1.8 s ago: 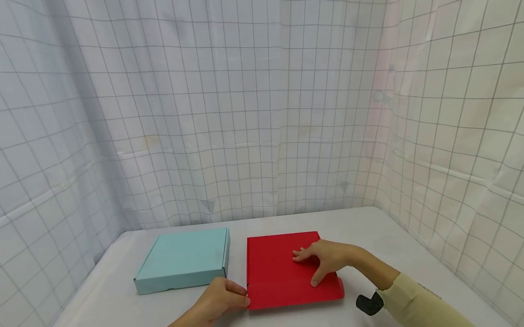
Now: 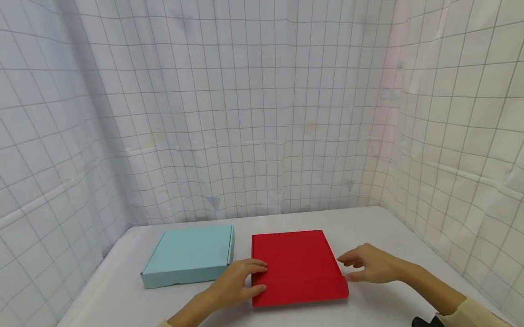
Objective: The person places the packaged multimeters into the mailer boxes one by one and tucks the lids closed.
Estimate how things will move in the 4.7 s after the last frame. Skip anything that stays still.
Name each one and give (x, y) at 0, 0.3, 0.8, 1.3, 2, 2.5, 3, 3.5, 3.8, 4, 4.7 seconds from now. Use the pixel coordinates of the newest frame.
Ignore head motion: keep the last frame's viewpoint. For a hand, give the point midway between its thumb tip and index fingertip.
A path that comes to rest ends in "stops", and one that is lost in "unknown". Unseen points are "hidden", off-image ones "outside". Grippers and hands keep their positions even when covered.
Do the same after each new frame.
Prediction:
right hand: (332, 268) (336, 282) (331, 282) (337, 287) (333, 286) (330, 279) (323, 267) stops

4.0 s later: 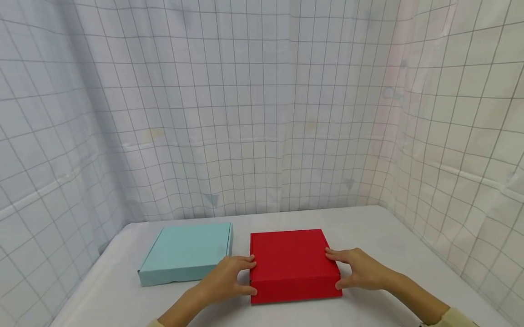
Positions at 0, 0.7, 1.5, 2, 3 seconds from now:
red mailer box: (293, 265) (293, 264) (292, 262) (293, 262) (297, 253)
left hand: (250, 276) (251, 276) (249, 277) (249, 270) (255, 262)
right hand: (320, 268) (319, 268) (320, 267) (320, 263) (325, 258)

